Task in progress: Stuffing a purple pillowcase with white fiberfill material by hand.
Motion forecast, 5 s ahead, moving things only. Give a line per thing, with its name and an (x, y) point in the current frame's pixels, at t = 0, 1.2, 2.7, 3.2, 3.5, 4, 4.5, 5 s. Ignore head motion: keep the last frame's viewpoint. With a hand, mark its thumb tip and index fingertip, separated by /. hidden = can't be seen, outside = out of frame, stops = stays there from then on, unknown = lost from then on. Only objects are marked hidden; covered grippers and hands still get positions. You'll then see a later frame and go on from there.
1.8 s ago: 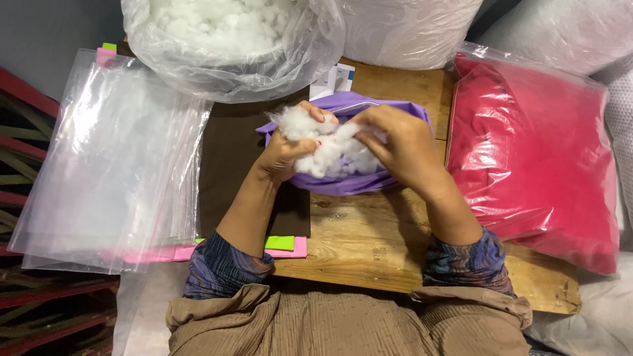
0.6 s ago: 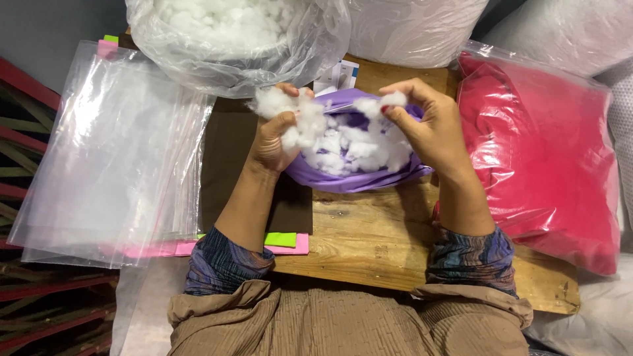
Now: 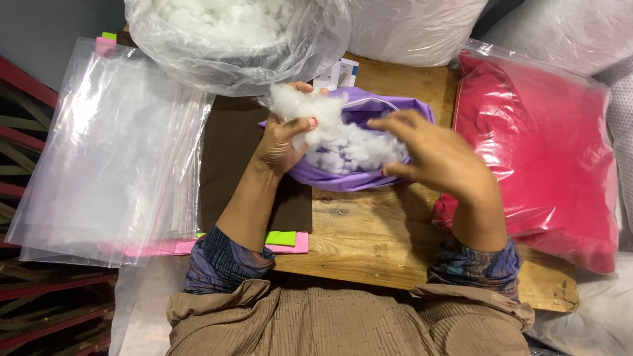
white fiberfill clump: (305, 113) (317, 117) (343, 135) (321, 122) (321, 119) (307, 114) (333, 124) (317, 109)
left hand: (320, 119)/(311, 88) (340, 132)/(336, 107) (355, 152)/(346, 110) (347, 144)/(334, 94) (341, 129)/(332, 94) (335, 121)/(330, 110) (354, 145)/(352, 110) (322, 105)/(327, 89)
right hand: (387, 175)/(371, 130) (390, 110)/(390, 99) (345, 150)/(347, 126) (401, 121)/(400, 104) (354, 158)/(352, 117) (396, 126)/(399, 118) (366, 143)/(363, 124) (374, 143)/(370, 111)

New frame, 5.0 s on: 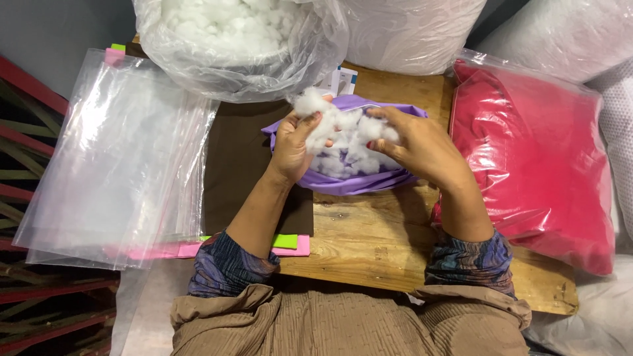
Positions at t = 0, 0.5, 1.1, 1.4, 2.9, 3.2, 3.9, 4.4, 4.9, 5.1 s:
white fiberfill clump: (318, 115) (341, 127) (315, 112) (316, 115) (369, 118) (383, 118) (377, 115) (357, 118) (354, 126) (352, 132)
left hand: (324, 111)/(329, 96) (340, 130)/(337, 109) (316, 111)/(317, 104) (326, 124)/(324, 99) (340, 138)/(337, 122) (343, 135)/(333, 110) (348, 143)/(346, 114) (330, 127)/(322, 96) (339, 133)/(333, 109) (340, 136)/(340, 119)
right hand: (374, 147)/(370, 117) (352, 154)/(350, 114) (363, 154)/(358, 111) (369, 138)/(370, 101) (410, 110)/(411, 110) (398, 125)/(402, 103) (386, 112)/(393, 106) (381, 122)/(393, 116) (363, 144)/(364, 100) (360, 138)/(360, 125)

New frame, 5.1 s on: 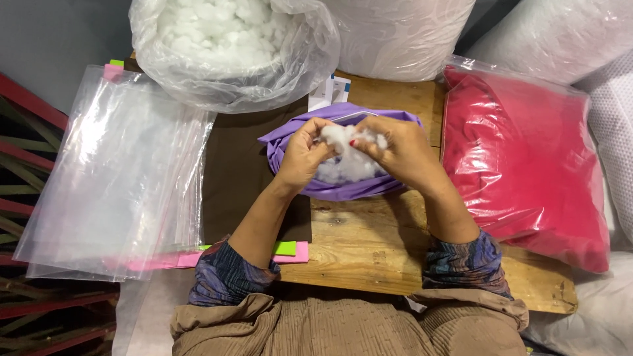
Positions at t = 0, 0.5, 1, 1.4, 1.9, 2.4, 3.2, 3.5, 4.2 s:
white fiberfill clump: (346, 138) (348, 129) (345, 133) (378, 121) (351, 140) (354, 126) (347, 153) (360, 154) (356, 147)
left hand: (336, 142)/(335, 126) (335, 136)/(325, 108) (326, 126)/(327, 121) (319, 120)/(317, 119) (341, 136)/(339, 135) (314, 115)/(315, 119) (315, 162)/(312, 152) (343, 157)/(342, 134) (334, 139)/(329, 140)
right hand: (355, 144)/(354, 131) (370, 144)/(383, 133) (357, 139)/(363, 131) (407, 130)/(416, 126) (354, 161)/(353, 121) (382, 139)/(389, 121) (375, 160)/(361, 130) (384, 149)/(377, 125) (381, 133)/(379, 127)

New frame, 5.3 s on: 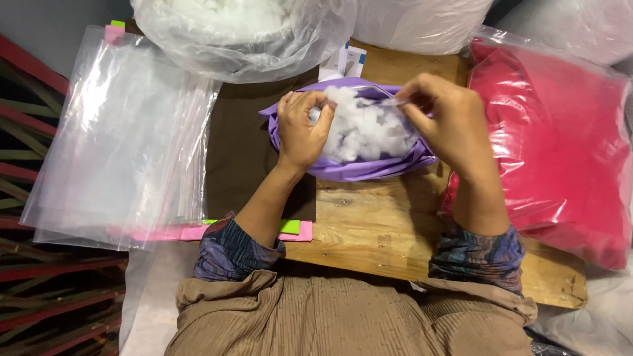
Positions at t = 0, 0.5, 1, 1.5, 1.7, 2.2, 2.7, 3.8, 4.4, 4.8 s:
white fiberfill clump: (361, 127) (344, 127) stops
small white fiberfill tuft: hidden hidden hidden hidden hidden (331, 45) (352, 81) hidden hidden hidden
left hand: (331, 107)/(330, 108) (342, 127)/(350, 97) (276, 52)/(269, 34) (263, 12)/outside (263, 21)/(257, 11) (308, 40)/(309, 14) (330, 98)/(335, 86) outside outside (269, 6)/(260, 1)
right hand: (403, 109)/(401, 100) (392, 116)/(393, 100) (324, 77)/(324, 64) outside outside/(296, 5) (332, 36)/(313, 11) (378, 103)/(376, 80) (277, 25)/outside outside (298, 15)/(298, 7)

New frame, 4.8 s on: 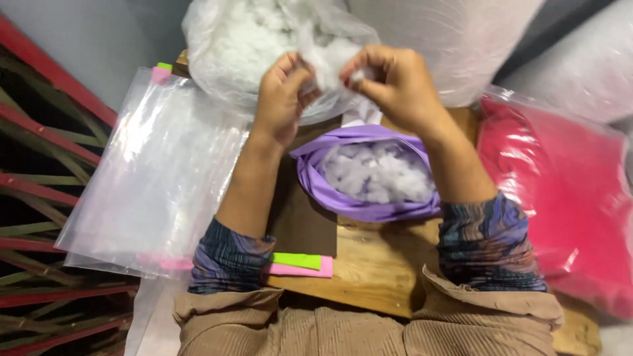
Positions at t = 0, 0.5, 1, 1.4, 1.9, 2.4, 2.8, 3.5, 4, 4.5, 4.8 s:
white fiberfill clump: (328, 62) (375, 141) (379, 161) (385, 172) (377, 161) (356, 146) (335, 132) (373, 167) (363, 156) (350, 146) (365, 155)
left hand: (314, 73)/(308, 69) (379, 151)/(375, 131) (382, 168)/(381, 151) (375, 179)/(390, 153) (370, 163)/(371, 147) (351, 143)/(343, 134) (330, 127)/(321, 121) (382, 178)/(380, 150) (365, 161)/(361, 139) (352, 150)/(344, 133) (366, 158)/(360, 143)
right hand: (342, 84)/(343, 78) (389, 172)/(385, 167) (410, 167)/(410, 142) (420, 157)/(414, 155) (394, 181)/(396, 159) (428, 159)/(428, 156) (442, 152)/(439, 150) (394, 171)/(388, 160) (443, 148)/(450, 142) (414, 163)/(420, 147) (372, 177)/(364, 164)

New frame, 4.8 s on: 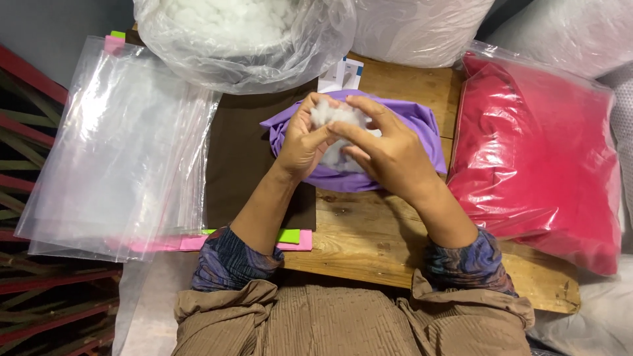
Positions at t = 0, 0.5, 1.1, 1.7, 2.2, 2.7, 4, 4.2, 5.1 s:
white fiberfill clump: (334, 117) (327, 111) (342, 116) (388, 90) (351, 131) (367, 144) hidden hidden hidden
left hand: (339, 122)/(332, 106) (323, 118)/(331, 93) (338, 116)/(338, 107) (304, 91)/(301, 90) (337, 151)/(338, 142) (336, 148)/(335, 131) (295, 72)/(289, 45) (231, 23)/outside (271, 23)/(274, 5)
right hand: (344, 140)/(332, 126) (395, 116)/(395, 98) (361, 124)/(362, 118) (408, 108)/(410, 109) (356, 170)/(349, 138) (392, 152)/(381, 130) (321, 108)/(318, 77) (274, 60)/(262, 29) (328, 32)/(335, 25)

